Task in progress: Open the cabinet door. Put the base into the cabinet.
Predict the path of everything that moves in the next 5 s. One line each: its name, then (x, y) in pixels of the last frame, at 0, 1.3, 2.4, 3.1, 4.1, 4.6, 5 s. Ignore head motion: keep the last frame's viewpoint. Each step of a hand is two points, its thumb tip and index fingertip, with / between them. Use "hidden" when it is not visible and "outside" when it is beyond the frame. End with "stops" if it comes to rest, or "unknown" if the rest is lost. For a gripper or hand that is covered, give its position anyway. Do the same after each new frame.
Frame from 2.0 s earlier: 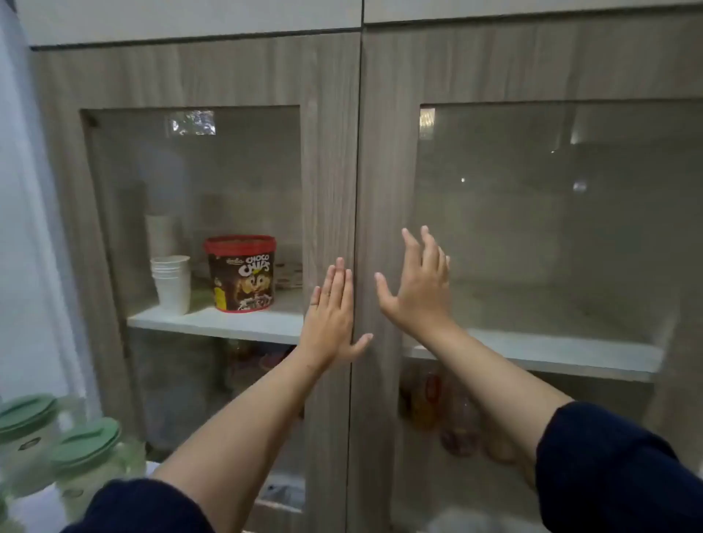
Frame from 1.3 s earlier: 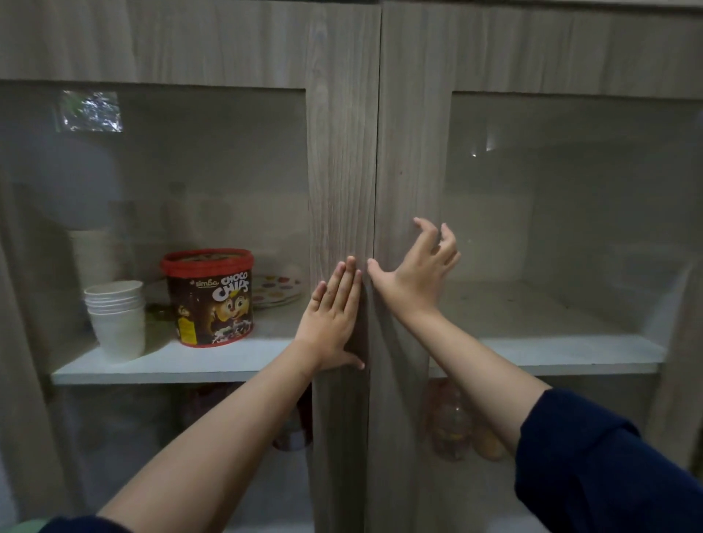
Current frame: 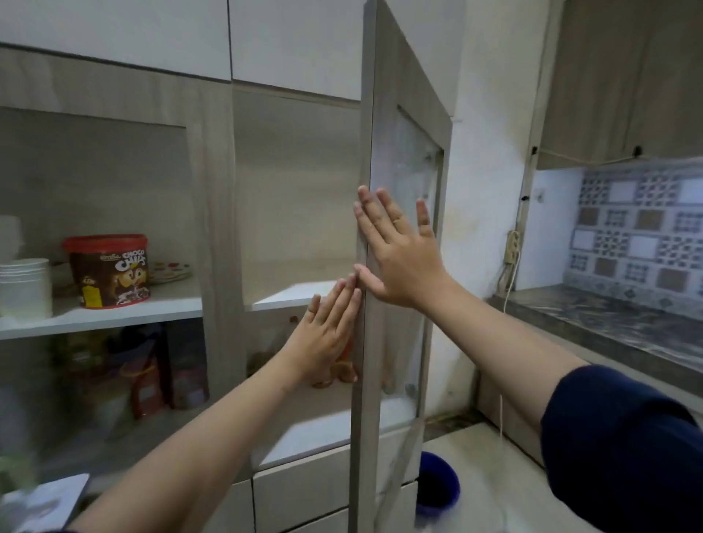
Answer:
wood-framed glass cabinet door: (402, 286) (570, 286) (510, 267) stops
left hand: (351, 360)/(349, 284) outside (370, 309)/(345, 275) (49, 473)/outside unknown
right hand: (360, 266)/(364, 206) outside (371, 284)/(373, 255) (34, 448)/outside unknown

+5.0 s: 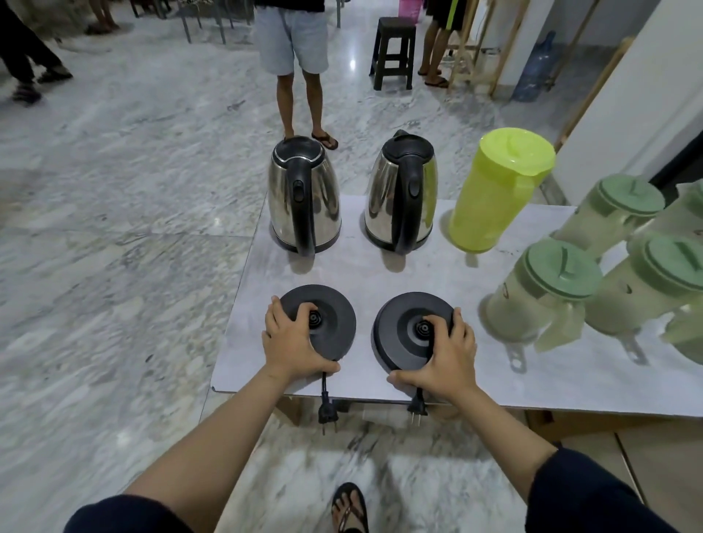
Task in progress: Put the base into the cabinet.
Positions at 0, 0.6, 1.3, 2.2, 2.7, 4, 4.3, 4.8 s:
round black kettle base: (316, 322) (520, 506) hidden hidden hidden hidden hidden hidden
round black kettle base: (415, 331) outside hidden hidden hidden hidden hidden hidden
left hand: (340, 364)/(313, 310) outside/(521, 476) unknown
right hand: (391, 372)/(424, 321) outside unknown

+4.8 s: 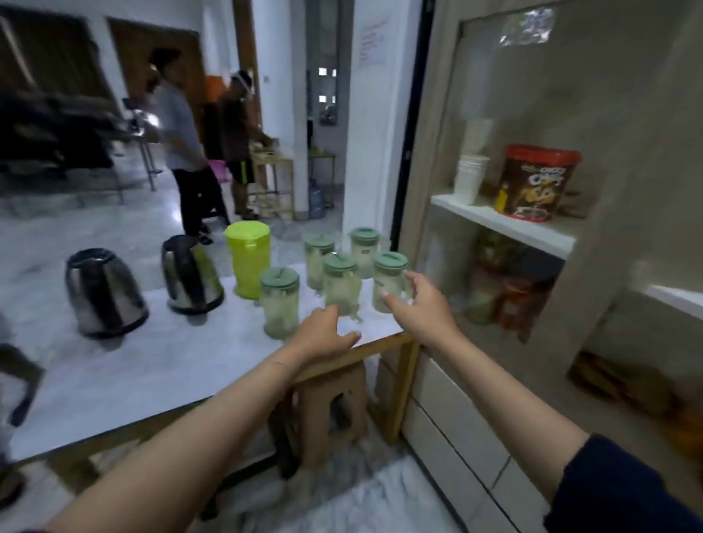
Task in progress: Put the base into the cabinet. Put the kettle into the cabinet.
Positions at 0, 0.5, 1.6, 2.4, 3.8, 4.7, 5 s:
steel kettle with silver-rimmed lid: (104, 293) (104, 293) (88, 277) (177, 352) outside outside outside
steel kettle with black lid: (191, 275) (191, 275) (175, 271) (265, 373) outside outside outside
left hand: (362, 333)/(339, 310) (139, 316)/(117, 310) (100, 285)/(93, 286) (179, 347)/(172, 362) outside outside outside
right hand: (382, 288)/(404, 271) (167, 289)/(184, 278) (174, 272)/(180, 273) (269, 345)/(279, 374) outside outside outside

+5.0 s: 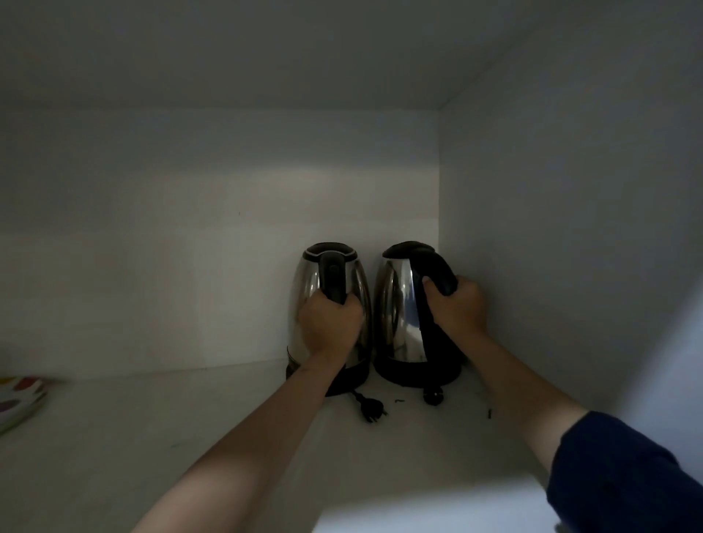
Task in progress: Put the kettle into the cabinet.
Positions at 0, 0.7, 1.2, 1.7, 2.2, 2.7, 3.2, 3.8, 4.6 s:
steel kettle with silver-rimmed lid: (330, 313) (330, 310) (315, 312) (330, 311) (323, 315) (323, 314) (335, 304) stops
left hand: (348, 297)/(348, 308) (374, 281)/(359, 290) (356, 262)/(332, 284) (370, 279)/(362, 298) (370, 285)/(343, 293) (378, 313)/(363, 313) (378, 372)/(342, 345) unknown
right hand: (426, 279)/(435, 295) (422, 278)/(434, 290) (422, 281)/(434, 290) (424, 282)/(435, 290) (420, 284)/(437, 289) (443, 318)/(460, 262) (408, 349)/(442, 298) unknown

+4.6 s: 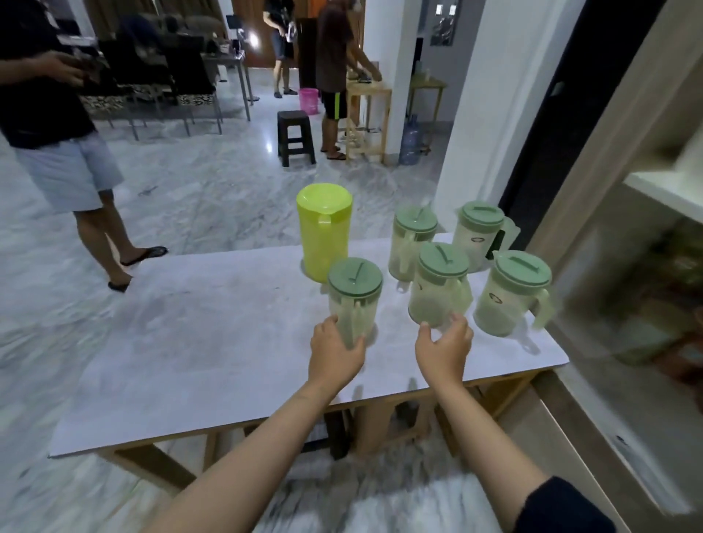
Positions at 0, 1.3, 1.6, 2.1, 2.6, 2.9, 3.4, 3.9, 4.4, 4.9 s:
translucent pitcher with green lid: (355, 299) (483, 362) outside hidden hidden hidden outside outside outside outside
translucent pitcher with green lid: (439, 284) (616, 450) hidden hidden hidden hidden hidden hidden hidden hidden
left hand: (366, 335)/(340, 319) (471, 395)/(452, 377) outside unknown
right hand: (425, 322)/(450, 312) (637, 474)/(662, 495) unknown

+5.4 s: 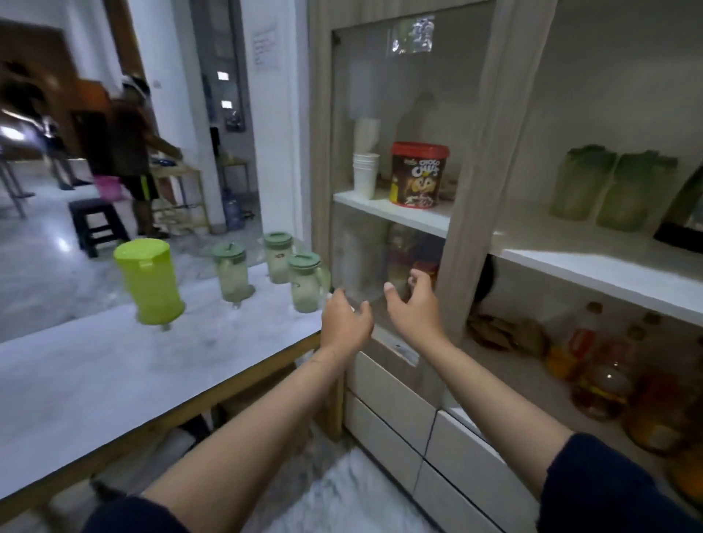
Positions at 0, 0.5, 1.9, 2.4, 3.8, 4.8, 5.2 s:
translucent pitcher with green lid: (232, 271) (232, 271) (227, 262) (255, 292) (675, 210) (636, 194) (634, 185)
lime-yellow plastic pitcher: (151, 281) (151, 281) (140, 268) (179, 296) (583, 182) (575, 172) (576, 167)
left hand: (364, 301)/(347, 291) (150, 316)/(134, 311) (140, 262)/(145, 277) (177, 273)/(181, 297) (583, 138)/(580, 165) (578, 133)/(568, 153) (591, 167)/(556, 185)
right hand: (389, 282)/(412, 267) (210, 289)/(236, 281) (224, 266)/(231, 268) (261, 284)/(265, 287) (699, 184)/(702, 190) (636, 186)/(647, 199) (618, 207)/(645, 214)

